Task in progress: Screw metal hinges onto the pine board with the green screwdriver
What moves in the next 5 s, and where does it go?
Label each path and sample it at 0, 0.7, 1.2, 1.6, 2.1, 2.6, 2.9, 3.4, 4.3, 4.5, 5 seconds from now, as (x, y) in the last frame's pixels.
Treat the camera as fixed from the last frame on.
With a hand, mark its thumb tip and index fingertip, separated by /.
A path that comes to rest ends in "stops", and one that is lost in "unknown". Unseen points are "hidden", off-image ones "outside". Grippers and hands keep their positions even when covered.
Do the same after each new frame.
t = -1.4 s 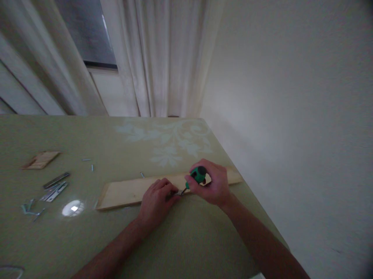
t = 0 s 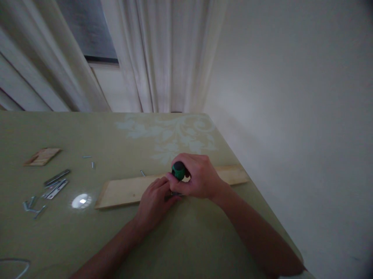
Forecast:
green screwdriver: (178, 172) (178, 175) (180, 179) (182, 173) (183, 170) (182, 172) (182, 172) (181, 170) (176, 174) (174, 177) (171, 176)
left hand: (175, 193)/(177, 189) (175, 192)/(177, 190) (152, 177)/(154, 173) (165, 183)/(164, 176) (170, 187)/(171, 190) (169, 187)/(172, 189) (173, 190)/(175, 192) (176, 193)/(175, 192) (173, 189)/(174, 191) stops
right hand: (170, 175)/(174, 171) (170, 178)/(171, 174) (171, 181)/(173, 179) (174, 176)/(175, 173) (174, 174)/(177, 170) (172, 175)/(176, 171) (173, 175)/(176, 172) (176, 176)/(175, 165) (172, 182)/(158, 165) (169, 187)/(156, 159) (169, 182)/(155, 164)

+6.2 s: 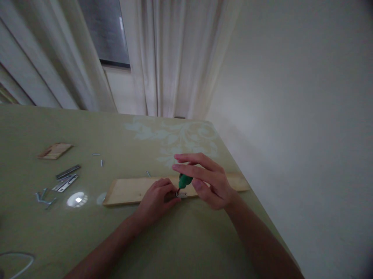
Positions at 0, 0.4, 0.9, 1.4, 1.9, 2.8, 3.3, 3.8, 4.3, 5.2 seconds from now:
right hand: (189, 184)/(172, 170) (188, 180)/(171, 162) (184, 181)/(174, 166) (184, 185)/(178, 168) (190, 182)/(174, 169) (186, 184)/(174, 165) (183, 188)/(177, 164) (181, 187)/(171, 170) (182, 186)/(172, 162) (181, 194)/(175, 173)

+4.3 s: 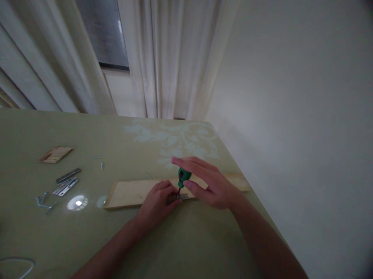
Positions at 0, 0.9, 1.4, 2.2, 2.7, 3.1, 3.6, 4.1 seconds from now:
green screwdriver: (184, 177) (185, 185) (183, 184) (187, 180) (185, 181) (180, 183) (181, 181) (188, 178)
right hand: (183, 188)/(172, 164) (181, 196)/(175, 175) (186, 191)/(172, 175) (188, 187)/(175, 165) (189, 185)/(175, 171) (183, 189)/(168, 173) (182, 188)/(170, 173) (178, 183)/(176, 173)

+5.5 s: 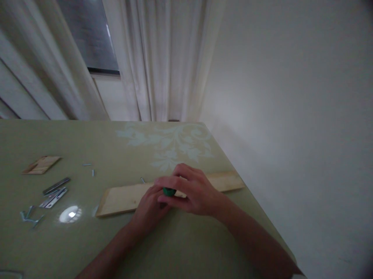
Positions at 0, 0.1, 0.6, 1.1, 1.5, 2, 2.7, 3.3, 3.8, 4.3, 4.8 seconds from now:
green screwdriver: (169, 191) (176, 177) (173, 179) (176, 182) (178, 184) (179, 179) (175, 186) (176, 181) (178, 180) (177, 177) (175, 177)
right hand: (162, 199)/(156, 183) (172, 188)/(164, 171) (165, 188)/(167, 170) (171, 192)/(166, 179) (180, 191)/(165, 177) (175, 186)/(166, 174) (177, 195)/(162, 178) (176, 187)/(163, 170) (169, 190)/(166, 177) (166, 187)/(170, 173) (168, 189)/(167, 171)

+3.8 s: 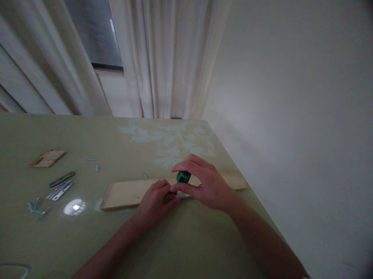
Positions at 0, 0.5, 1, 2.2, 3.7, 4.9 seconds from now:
left hand: (177, 197)/(176, 194) (176, 197)/(176, 194) (176, 198)/(176, 194) (176, 196)/(175, 195) (176, 196)/(175, 195) (169, 201)/(174, 183)
right hand: (173, 188)/(171, 174) (170, 184)/(174, 171) (172, 186)/(171, 169) (174, 184)/(172, 175) (173, 183)/(166, 167) (174, 179)/(173, 166)

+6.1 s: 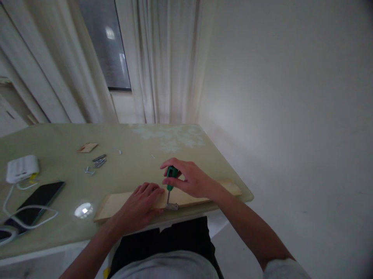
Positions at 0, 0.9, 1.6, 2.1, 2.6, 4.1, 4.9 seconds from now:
green screwdriver: (171, 178) (171, 200) (165, 203) (166, 195) (166, 205) (174, 209) (174, 200)
long pine board: (171, 198) (170, 213) (167, 206) stops
small metal hinge: (171, 207) (172, 219) (171, 221) stops
left hand: (160, 208)/(164, 194) (170, 219)/(166, 221) (168, 212)/(171, 212) (157, 225)/(166, 216) (155, 226)/(165, 218) stops
right hand: (163, 183)/(161, 171) (163, 209)/(158, 195) (160, 217)/(156, 201) (167, 203)/(157, 181) (161, 214)/(155, 198) (169, 218)/(167, 203) (161, 206)/(180, 193)

